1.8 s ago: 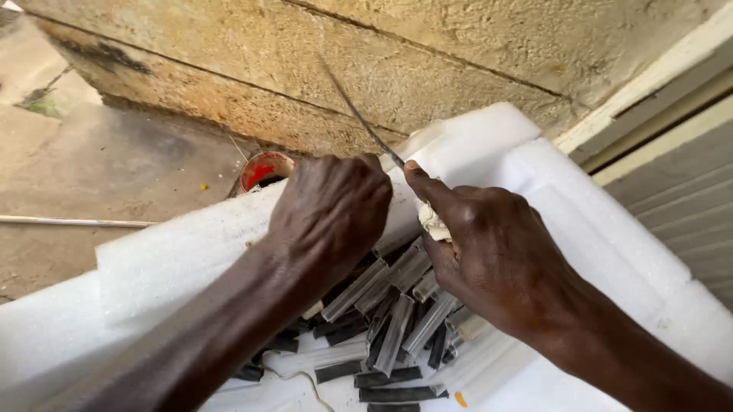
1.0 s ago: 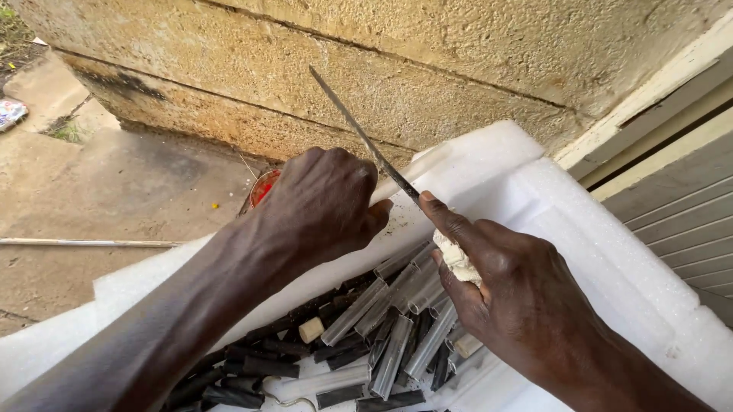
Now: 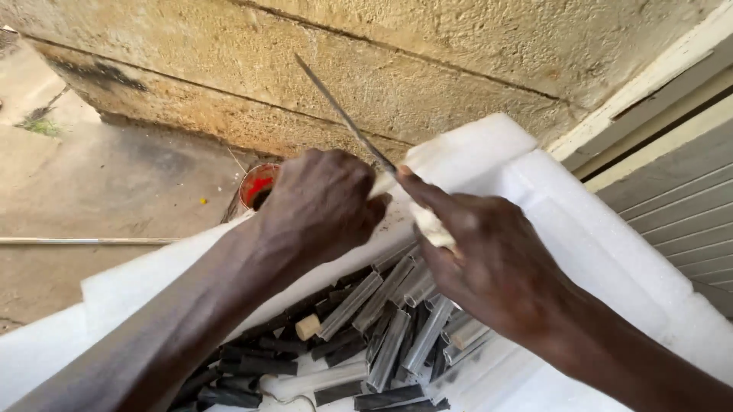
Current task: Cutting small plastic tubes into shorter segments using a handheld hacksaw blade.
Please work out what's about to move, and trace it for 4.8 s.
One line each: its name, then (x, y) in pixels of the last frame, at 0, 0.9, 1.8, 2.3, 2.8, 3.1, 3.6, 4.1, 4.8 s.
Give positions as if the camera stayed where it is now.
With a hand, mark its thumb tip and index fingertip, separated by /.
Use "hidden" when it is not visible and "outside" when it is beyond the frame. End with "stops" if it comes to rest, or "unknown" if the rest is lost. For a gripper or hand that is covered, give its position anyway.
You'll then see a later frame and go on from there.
hacksaw blade: (349, 120) (478, 174) (423, 308) (419, 276) (422, 294) (402, 290) (418, 265) (434, 283) (494, 143)
cream cloth rag: (433, 227) (590, 323) (564, 333) (559, 321) (554, 332) (553, 333) (567, 332) (594, 337) (628, 314)
long clear plastic tube: (384, 183) (400, 194) (357, 362) (357, 362) (357, 362) (357, 362) (357, 362) (357, 362) (396, 323)
left hand: (386, 197)/(345, 212) (402, 218)/(350, 228) (352, 330)/(376, 344) (397, 279)/(373, 288) (411, 297)/(370, 308) (371, 287)/(335, 292) (383, 266)/(363, 266) (348, 280)/(329, 293) (361, 345)/(343, 331)
right hand: (418, 241)/(398, 166) (498, 326)/(487, 224) (533, 357)/(483, 307) (523, 342)/(483, 274) (513, 353)/(521, 342) (518, 356)/(521, 345) (521, 347)/(523, 316) (542, 353)/(545, 317) (616, 266)/(601, 249)

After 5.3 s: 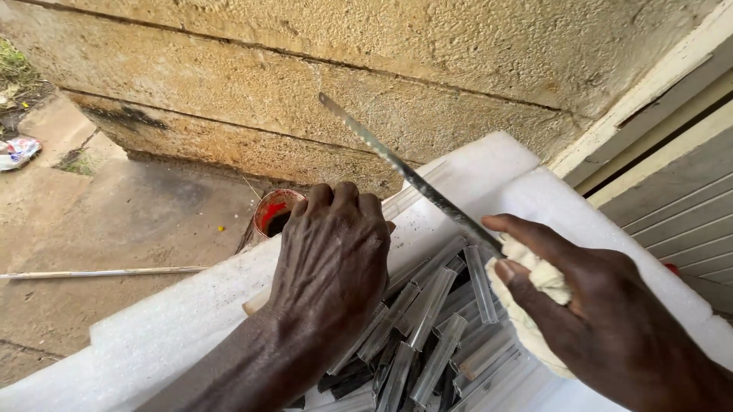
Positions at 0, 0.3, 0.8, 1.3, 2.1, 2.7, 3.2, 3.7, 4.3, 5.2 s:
hacksaw blade: (412, 177) (393, 189) (380, 190) (374, 187) (394, 202) (361, 176) (377, 186) (375, 179) (406, 222) (406, 216)
cream cloth rag: (534, 292) (507, 279) (481, 272) (457, 265) (495, 300) (446, 260) (455, 285) (458, 277) (511, 342) (512, 332)
long clear plastic tube: (395, 204) (391, 206) (391, 203) (379, 205) (385, 207) (385, 205) (389, 210) (391, 209) (386, 215) (393, 216)
left hand: (382, 225)/(366, 226) (395, 225)/(351, 250) (396, 220)/(359, 250) (396, 221)/(350, 247) (393, 220)/(355, 255) (388, 218)/(351, 256) (395, 222)/(352, 250) (398, 226)/(356, 260) (384, 231)/(348, 268) (392, 226)/(353, 267)
right hand: (500, 273)/(489, 223) (475, 276)/(475, 243) (462, 271)/(455, 234) (454, 282)/(443, 232) (490, 320)/(471, 247) (441, 276)/(437, 234) (450, 307)/(445, 257) (450, 277)/(438, 241) (495, 359)/(483, 282) (500, 349)/(475, 273)

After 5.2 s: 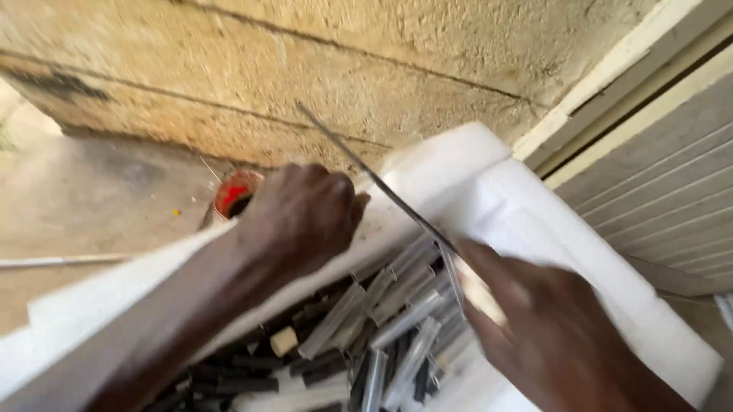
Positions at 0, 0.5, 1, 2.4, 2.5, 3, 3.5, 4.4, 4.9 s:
hacksaw blade: (380, 183) (392, 200) (411, 199) (395, 190) (411, 209) (420, 210) (396, 188) (383, 164) (377, 163)
cream cloth rag: (480, 293) (509, 308) (545, 296) (498, 299) (539, 327) (545, 338) (522, 338) (484, 281) (483, 274)
long clear plastic tube: (366, 183) (365, 188) (371, 182) (386, 188) (376, 192) (381, 185) (390, 189) stops
left hand: (365, 195)/(325, 235) (362, 199)/(328, 241) (358, 193)/(332, 231) (371, 210)/(354, 233) (374, 209)/(332, 231) (341, 195)/(334, 231) (346, 214)/(348, 232) (347, 209)/(349, 225) (349, 211)/(352, 223)
right hand: (468, 310)/(447, 238) (490, 325)/(474, 255) (520, 308)/(498, 247) (481, 319)/(468, 254) (510, 320)/(499, 264) (523, 302)/(493, 251) (520, 341)/(470, 255) (465, 222)/(485, 256) (472, 242)/(483, 255)

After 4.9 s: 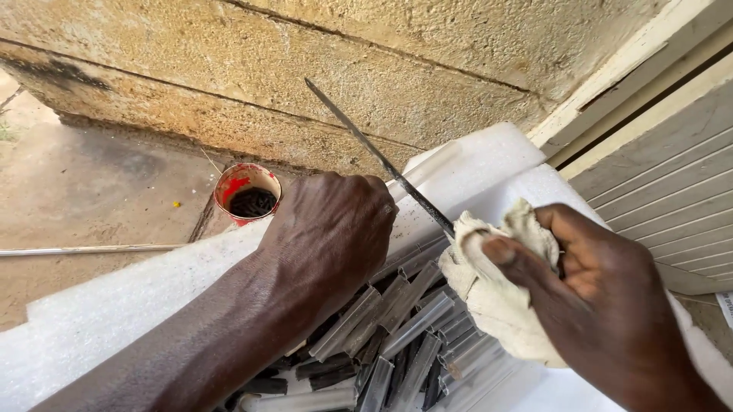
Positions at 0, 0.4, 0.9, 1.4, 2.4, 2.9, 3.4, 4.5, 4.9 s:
hacksaw blade: (387, 166) (393, 165) (369, 143) (372, 144) (369, 140) (378, 148) (369, 114) (351, 135) (351, 133)
cream cloth rag: (498, 286) (502, 275) (461, 244) (457, 239) (461, 246) (472, 263) (516, 260) (501, 244) (505, 264)
left hand: (355, 214)/(358, 227) (354, 196)/(356, 235) (356, 210)/(359, 237) (359, 212)/(360, 222) (362, 214)/(364, 222) (410, 215)/(364, 204) (461, 319)/(492, 147) (463, 227)/(461, 223) (436, 222)/(445, 228)
right hand: (487, 252)/(498, 266) (514, 265)/(569, 239) (462, 280)/(459, 228) (442, 283)/(452, 258) (462, 283)/(453, 216) (474, 267)/(439, 225) (507, 220)/(503, 214) (498, 264)/(489, 208) (489, 267)/(473, 260)

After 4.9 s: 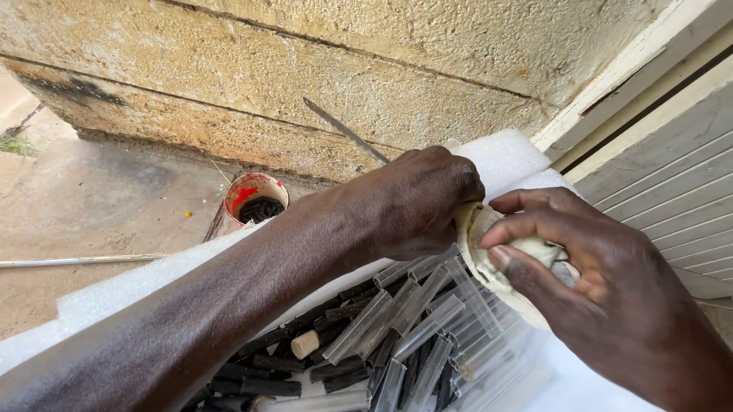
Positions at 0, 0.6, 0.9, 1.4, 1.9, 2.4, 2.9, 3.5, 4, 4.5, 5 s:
hacksaw blade: (361, 142) (346, 139) (407, 181) (374, 152) (389, 155) (386, 145) (397, 163) (409, 198) (425, 208) (453, 195) (412, 126)
cream cloth rag: (510, 261) (489, 249) (477, 243) (471, 254) (453, 257) (443, 245) (462, 263) (481, 299) (512, 320) (532, 301) (500, 234)
long clear plastic tube: hidden (308, 300) (308, 300) (396, 199) (401, 199) (397, 196) (395, 200) (393, 207) (396, 206) (436, 197) (388, 150)
left hand: (444, 223)/(452, 229) (449, 228)/(451, 224) (400, 214)/(411, 171) (364, 237)/(357, 233) (396, 217)/(362, 226) (396, 214)/(362, 232) (399, 217)/(361, 242) (387, 225)/(355, 253) (391, 222)/(359, 244) (403, 212)/(391, 232) (389, 217)/(348, 179)
right hand: (495, 264)/(479, 257) (463, 259)/(466, 208) (465, 261)/(456, 199) (463, 292)/(457, 212) (456, 290)/(445, 227) (450, 271)/(437, 213) (474, 306)/(459, 239) (511, 340)/(481, 271) (525, 362)/(512, 292) (545, 344)/(533, 272) (498, 245)/(486, 200)

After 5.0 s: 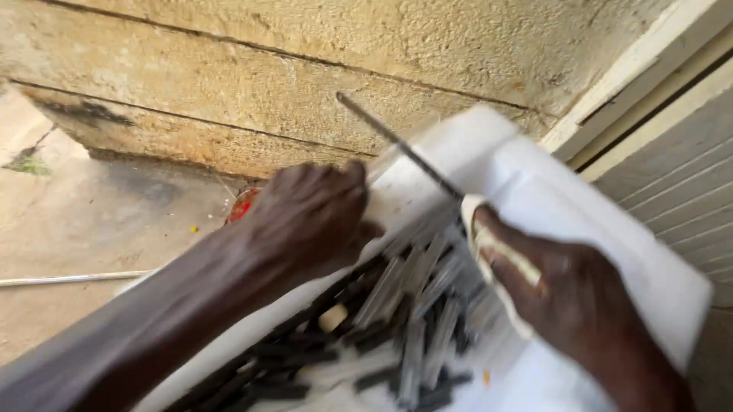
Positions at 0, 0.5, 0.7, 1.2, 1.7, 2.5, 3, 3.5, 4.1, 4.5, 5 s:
hacksaw blade: (401, 145) (404, 156) (391, 160) (410, 174) (453, 173) (366, 136) (375, 148) (365, 146) (350, 123) (370, 144) (406, 164)
cream cloth rag: (490, 250) (489, 247) (470, 248) (487, 257) (560, 285) (447, 220) (454, 229) (435, 227) (424, 206) (453, 220) (486, 251)
long clear plastic tube: (378, 169) (380, 164) (379, 163) (382, 161) (389, 163) (387, 164) (386, 162) (378, 161) (382, 160) (380, 158) (403, 176)
left hand: (382, 234)/(341, 197) (343, 191)/(340, 222) (374, 179)/(355, 206) (359, 174)/(355, 204) (362, 179)/(358, 209) (357, 181)/(356, 193) (356, 176)/(356, 204) (346, 173)/(348, 207) (369, 177)/(360, 201) (365, 173)/(357, 209) (372, 187)/(368, 210)
right hand: (488, 261)/(476, 216) (489, 271)/(476, 215) (477, 268)/(460, 218) (515, 291)/(479, 233) (558, 305)/(547, 240) (438, 225)/(428, 177) (453, 242)/(432, 195) (444, 249)/(426, 196) (417, 209)/(406, 170) (448, 228)/(434, 188) (489, 270)/(468, 215)

